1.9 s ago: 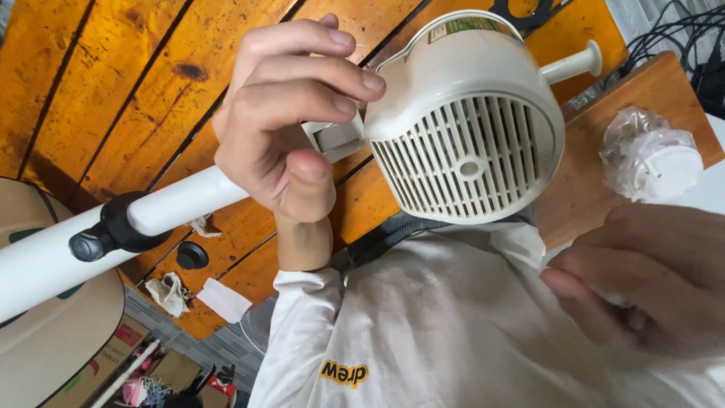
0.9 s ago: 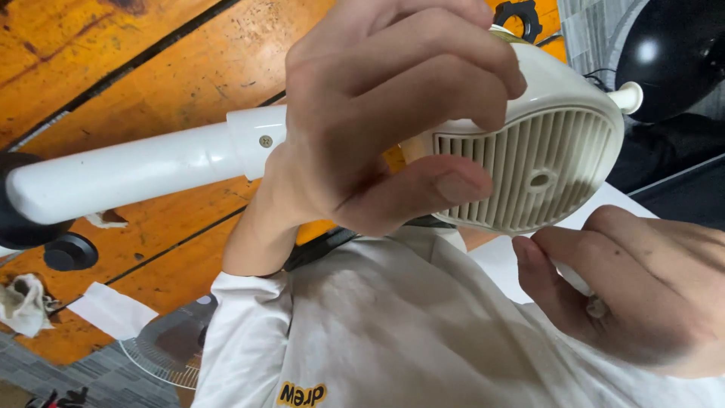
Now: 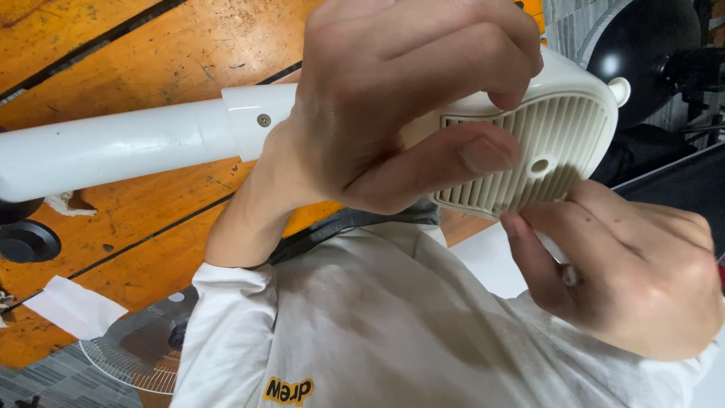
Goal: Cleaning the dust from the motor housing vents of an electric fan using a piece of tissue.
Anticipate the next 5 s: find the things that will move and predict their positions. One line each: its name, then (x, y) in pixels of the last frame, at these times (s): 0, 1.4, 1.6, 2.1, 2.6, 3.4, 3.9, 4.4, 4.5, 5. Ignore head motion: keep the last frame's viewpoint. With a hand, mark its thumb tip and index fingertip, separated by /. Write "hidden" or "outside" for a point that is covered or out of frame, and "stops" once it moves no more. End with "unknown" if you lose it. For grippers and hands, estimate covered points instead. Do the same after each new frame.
white twisted tissue: (560, 261) (623, 201) (634, 220) (624, 202) (657, 219) (622, 212) (649, 202) (638, 224) (636, 234) (580, 276)
left hand: (508, 124)/(492, 105) (553, 143)/(553, 128) (542, 142)/(565, 134) (557, 144)/(545, 143) (557, 149)/(558, 136) (569, 130)/(542, 131) (556, 124)/(543, 121) (561, 111)/(562, 105) (543, 105)/(550, 108) (507, 108)/(534, 116)
right hand: (512, 208)/(529, 217) (590, 127)/(582, 137) (609, 153)/(579, 123) (548, 154)/(546, 140) (603, 155)/(611, 219) (571, 149)/(566, 134) (616, 116)/(563, 167) (616, 154)/(584, 193) (612, 171)/(587, 203) (548, 223)/(555, 237)

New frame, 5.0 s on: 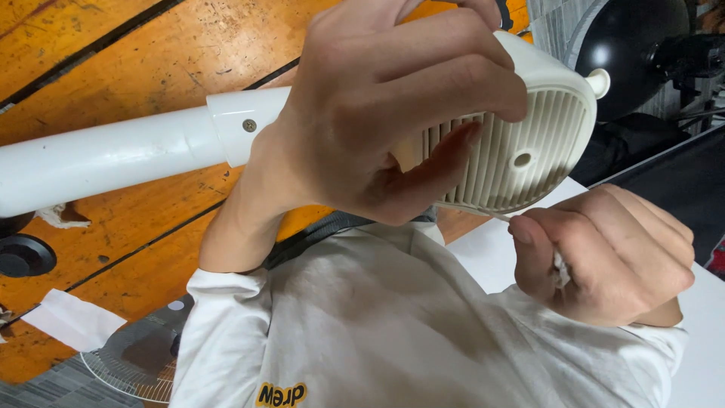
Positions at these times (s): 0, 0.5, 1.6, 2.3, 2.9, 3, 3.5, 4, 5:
white twisted tissue: (560, 265) (523, 261) (552, 274) (535, 269) (525, 251) (523, 247) (493, 199) (516, 245) (541, 272)
left hand: (470, 104)/(495, 111) (440, 142)/(495, 117) (423, 144)/(486, 126) (426, 140)/(478, 126) (428, 145)/(482, 129) (427, 147)/(484, 127) (424, 144)/(479, 128) (424, 141)/(464, 135) (414, 140)/(455, 127)
right hand: (526, 215)/(536, 228) (494, 202)/(524, 224) (521, 209)/(546, 234) (513, 203)/(547, 233) (565, 203)/(515, 186) (577, 211)/(516, 186) (488, 199)/(547, 221) (547, 196)/(520, 191) (518, 212)/(551, 210)

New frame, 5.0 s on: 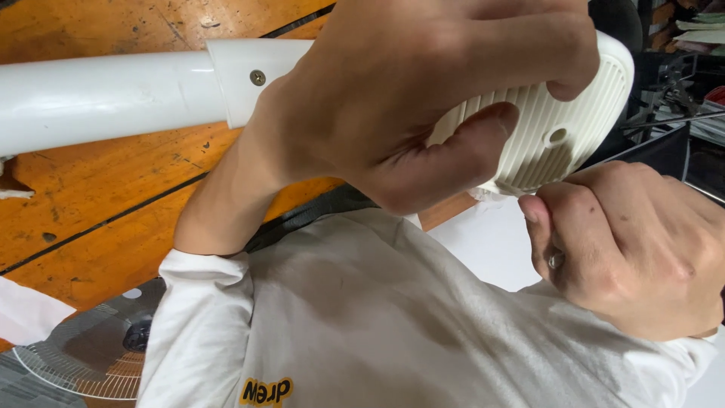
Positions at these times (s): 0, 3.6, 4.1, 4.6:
white twisted tissue: (554, 258) (527, 243) (516, 249) (501, 223)
right hand: (537, 198)/(563, 198) (518, 180)/(529, 174) (540, 177)/(515, 178) (534, 244)/(523, 243)

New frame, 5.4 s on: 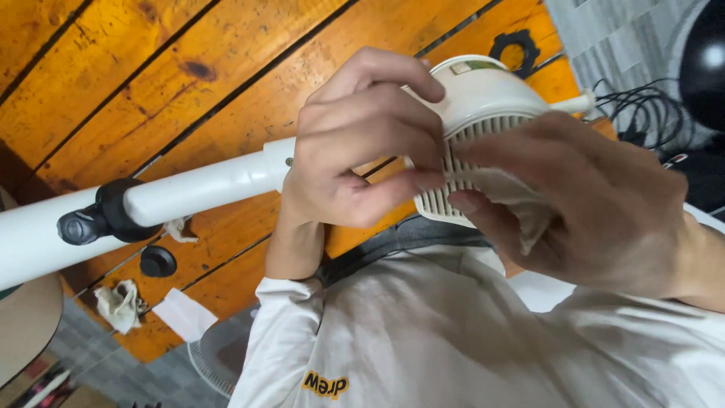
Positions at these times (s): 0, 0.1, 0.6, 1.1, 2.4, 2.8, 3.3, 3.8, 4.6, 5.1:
white twisted tissue: (515, 202) (528, 174) (490, 87) (373, 119) (379, 101) (404, 125) hidden hidden (473, 80) (429, 80)
left hand: (446, 160)/(436, 162) (429, 143)/(421, 139) (359, 115)/(377, 83) (398, 102)/(383, 81) (343, 95)/(362, 110) (368, 97)/(399, 133) (401, 98)/(403, 103) (394, 92)/(402, 80) (395, 76)/(394, 77) (410, 87)/(404, 85)
right hand: (459, 182)/(471, 155) (468, 170)/(485, 141) outside/(572, 4) (392, 119)/(422, 15) (400, 94)/(392, 79) (402, 84)/(404, 80) (435, 83)/(447, 75) (419, 76)/(459, 79) (431, 66)/(450, 29) (444, 68)/(494, 65)

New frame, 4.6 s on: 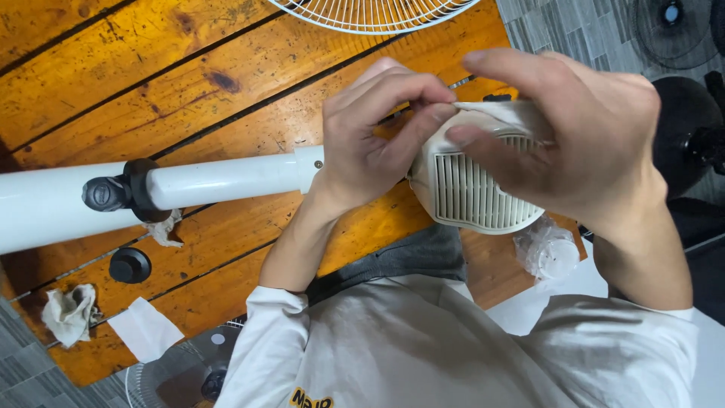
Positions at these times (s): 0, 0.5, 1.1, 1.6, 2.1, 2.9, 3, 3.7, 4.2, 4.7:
white twisted tissue: (504, 116) (470, 111) (518, 129) (547, 139) (591, 208) (485, 239) (481, 236) (473, 226) (483, 210) (530, 218)
left hand: (452, 102)/(449, 103) (461, 113)/(455, 111) (452, 108)/(451, 105) (469, 124)/(465, 127) (455, 120)/(462, 121) (426, 111)/(454, 128) (421, 110)/(453, 127) (421, 119)/(454, 121) (435, 145)/(456, 135) (467, 173)/(476, 167)
right hand: (466, 103)/(483, 78) (485, 104)/(513, 109) (493, 101)/(493, 103) (505, 111)/(515, 126) (537, 175)/(544, 191) (488, 240)/(502, 237) (482, 237)/(499, 236) (491, 220)/(488, 211) (495, 218)/(503, 197) (518, 199)/(526, 182)

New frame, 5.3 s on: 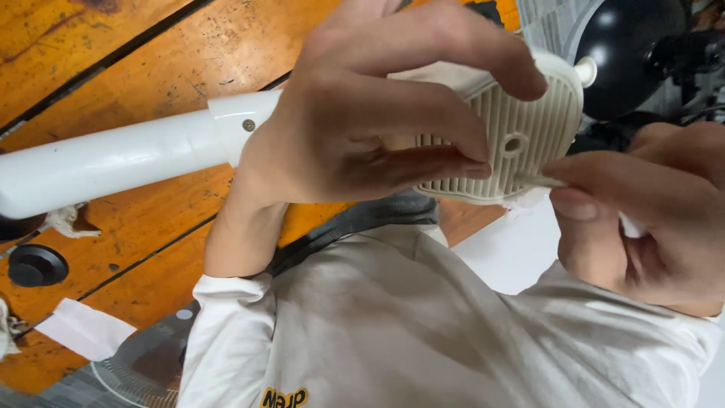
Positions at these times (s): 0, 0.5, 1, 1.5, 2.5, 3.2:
white twisted tissue: (589, 198) (543, 231) (494, 164) (562, 166) (564, 185) (569, 180)
left hand: (492, 157)/(481, 153) (483, 172)/(482, 143) (471, 127)/(479, 133) (460, 121)/(473, 130) (477, 144)/(454, 147) (485, 139)/(461, 144)
right hand: (547, 188)/(538, 169) (504, 197)/(502, 184) (512, 161)/(519, 124) (530, 120)/(538, 112) (511, 146)/(536, 154) (516, 146)/(522, 134)

